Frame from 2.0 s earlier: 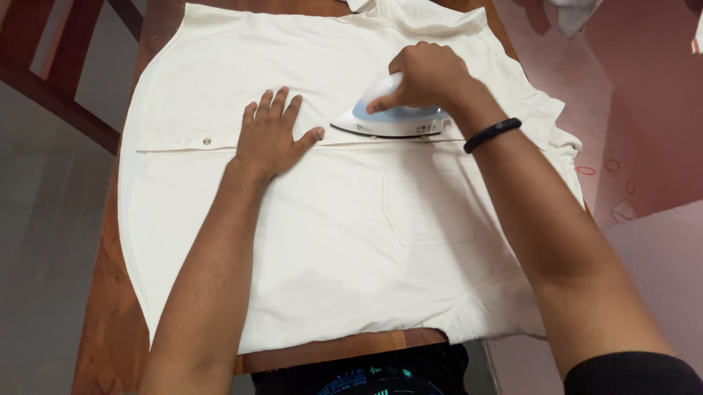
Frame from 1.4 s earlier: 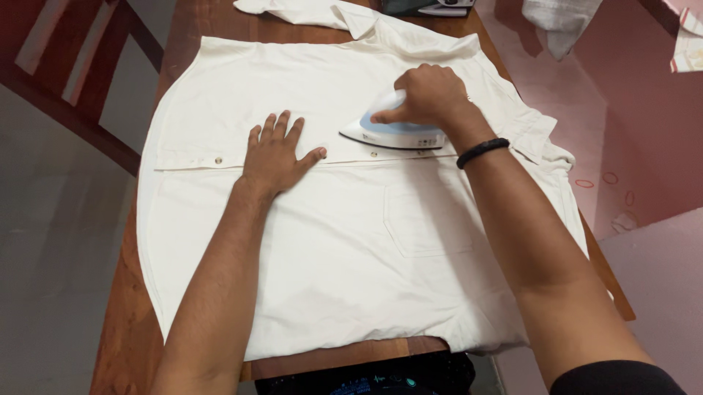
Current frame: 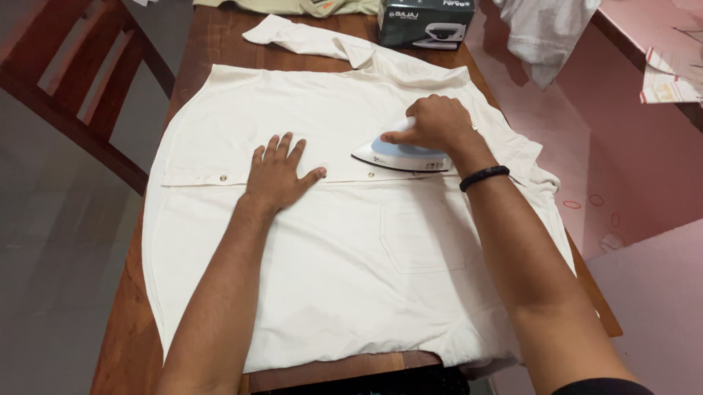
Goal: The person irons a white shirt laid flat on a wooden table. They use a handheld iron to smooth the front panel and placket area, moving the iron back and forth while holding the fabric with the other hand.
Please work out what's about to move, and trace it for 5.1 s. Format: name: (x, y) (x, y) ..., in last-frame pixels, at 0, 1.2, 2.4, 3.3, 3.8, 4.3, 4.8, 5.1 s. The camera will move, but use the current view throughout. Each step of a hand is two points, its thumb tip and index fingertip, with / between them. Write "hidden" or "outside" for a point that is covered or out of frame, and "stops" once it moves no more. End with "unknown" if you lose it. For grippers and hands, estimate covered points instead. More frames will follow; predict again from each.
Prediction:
white and blue iron: (404, 150) (409, 151) (416, 148) (451, 125) (404, 253) (408, 246) stops
left hand: (323, 171)/(300, 142) (322, 172)/(299, 141) (322, 172)/(299, 141) (321, 171)/(299, 140) (310, 174)/(292, 151) (252, 186)/(226, 156) stops
right hand: (384, 144)/(411, 120) (388, 139)/(419, 123) (394, 130)/(432, 124) (430, 105)/(469, 98) (383, 245)/(418, 225) (448, 175)/(466, 142) (446, 173)/(464, 140) (455, 171)/(469, 141)

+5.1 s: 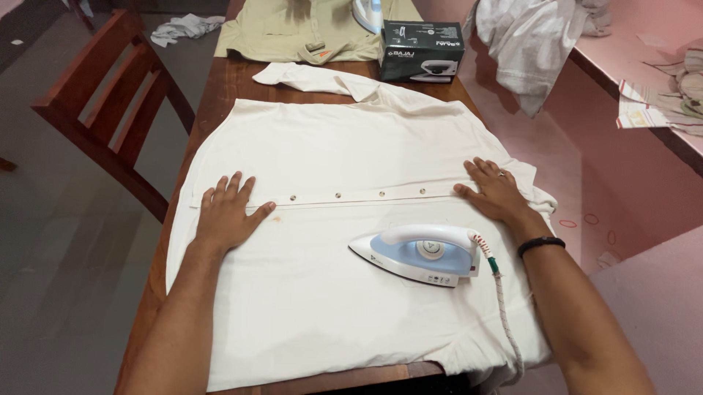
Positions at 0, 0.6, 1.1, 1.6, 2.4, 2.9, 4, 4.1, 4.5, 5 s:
white and blue iron: (417, 255) (417, 255) (417, 255) (417, 255) (390, 261) (383, 255) (383, 246) stops
right hand: (455, 188)/(467, 163) (457, 188)/(471, 166) (459, 188)/(472, 165) (417, 253)/(415, 215) (385, 263)/(383, 236) (371, 257)/(385, 234) (370, 251)/(388, 229) (375, 257)/(391, 234) stops

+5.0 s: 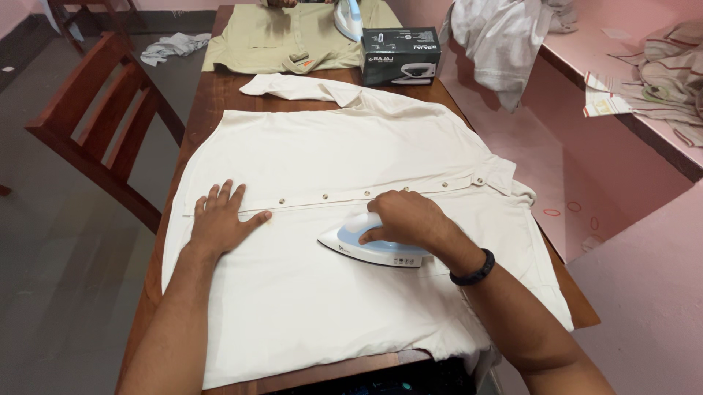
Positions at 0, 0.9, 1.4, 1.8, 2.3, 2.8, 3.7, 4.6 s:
white and blue iron: (376, 241) (382, 236) (388, 233) (387, 235) (390, 232) (401, 181) (309, 236) (394, 225)
right hand: (364, 247)/(380, 224) (371, 239)/(385, 219) (374, 232)/(388, 214) (374, 236)/(390, 218) (376, 228)/(391, 211) (392, 174)/(402, 157) (294, 238)/(295, 212) (386, 220)/(393, 205)

